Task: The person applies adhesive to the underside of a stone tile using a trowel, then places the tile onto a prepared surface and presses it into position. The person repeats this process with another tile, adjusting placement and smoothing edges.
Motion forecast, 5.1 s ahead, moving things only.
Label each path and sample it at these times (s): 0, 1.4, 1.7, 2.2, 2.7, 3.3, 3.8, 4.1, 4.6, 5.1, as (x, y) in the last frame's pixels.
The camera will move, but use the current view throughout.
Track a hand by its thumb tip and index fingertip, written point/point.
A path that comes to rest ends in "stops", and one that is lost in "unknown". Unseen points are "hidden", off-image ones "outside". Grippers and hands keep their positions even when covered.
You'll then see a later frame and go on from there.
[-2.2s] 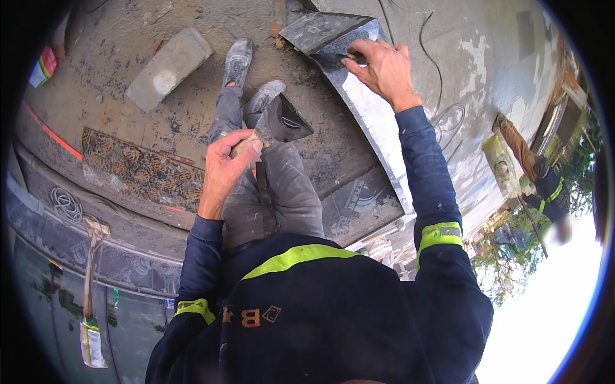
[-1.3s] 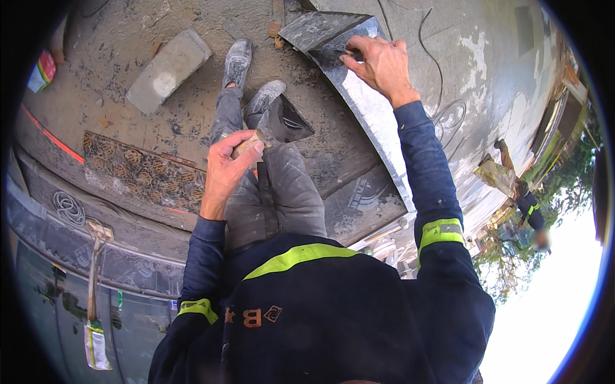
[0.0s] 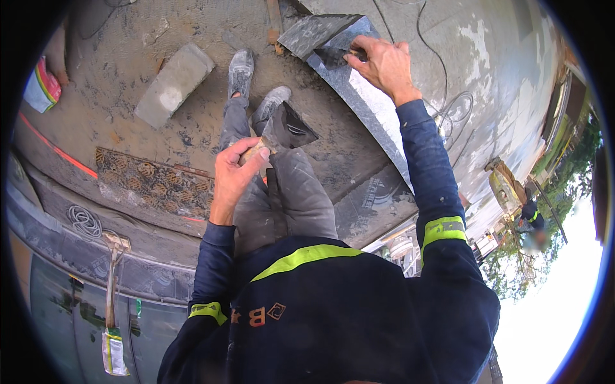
wide scraper loaded with black adhesive: (277, 135) (341, 251) (327, 226) (148, 199) (196, 130) (200, 128) (202, 122) (201, 122) (194, 127) (220, 234)
small putty knife with yellowish handle: (350, 55) (394, 215) (388, 229) (291, 213) (302, 110) (314, 92) (318, 87) (317, 88) (310, 109) (266, 276)
left hand: (266, 153)/(263, 142) (325, 265)/(325, 247) (300, 255)/(305, 229) (150, 226)/(151, 204) (193, 153)/(193, 136) (196, 148)/(195, 134) (196, 144)/(197, 129) (195, 144)/(196, 129) (191, 149)/(192, 134) (196, 242)/(198, 236)
right hand: (349, 57)/(357, 49) (400, 220)/(404, 213) (386, 238)/(386, 226) (286, 224)/(298, 208) (296, 121)/(311, 112) (309, 94)/(320, 87) (313, 90)/(324, 83) (314, 92)/(324, 84) (306, 116)/(317, 108) (273, 280)/(264, 270)

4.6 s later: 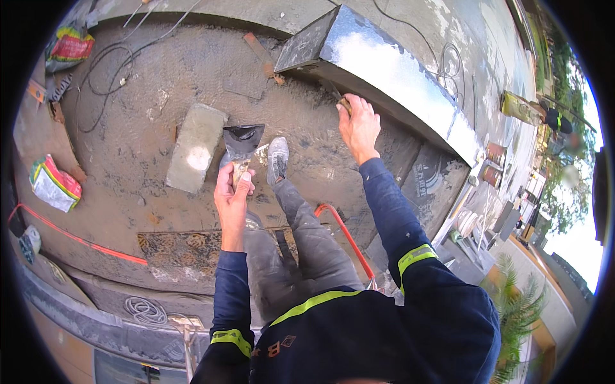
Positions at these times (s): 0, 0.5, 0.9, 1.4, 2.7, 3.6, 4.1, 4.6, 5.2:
wide scraper loaded with black adhesive: (241, 152) (316, 234) (377, 305) (443, 294) (358, 183) (366, 165) stops
small putty knife with yellowish handle: (342, 101) (385, 258) (429, 268) (431, 341) (441, 188) (439, 146) (441, 148) (441, 149) (438, 140)
left hand: (246, 174)/(240, 161) (292, 251)/(291, 248) (356, 326)/(351, 312) (414, 322)/(419, 295) (357, 187)/(356, 177) (369, 164)/(372, 159) stops
right hand: (341, 108)/(348, 98) (394, 257)/(379, 253) (428, 284)/(416, 270) (423, 356)/(420, 337) (440, 195)/(436, 185) (440, 146)/(437, 146) (443, 148)/(439, 148) (441, 151)/(439, 149) (434, 141)/(436, 140)

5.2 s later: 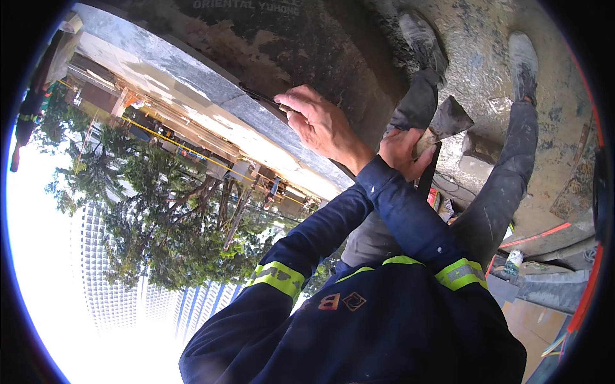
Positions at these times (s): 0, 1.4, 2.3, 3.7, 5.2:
wide scraper loaded with black adhesive: (442, 125) hidden (426, 133) (449, 82) hidden
small putty knife with yellowish handle: (274, 103) (265, 90) (239, 58) (566, 123) (293, 84)
left hand: (432, 151)/(424, 138) (428, 149)/(418, 139) (428, 144)/(420, 134) (430, 108)/(437, 93) (346, 173)/(358, 170)
right hand: (291, 113)/(279, 99) (248, 79)/(266, 87) (225, 52)/(239, 57) (560, 150)/(562, 119) (310, 90)/(299, 79)

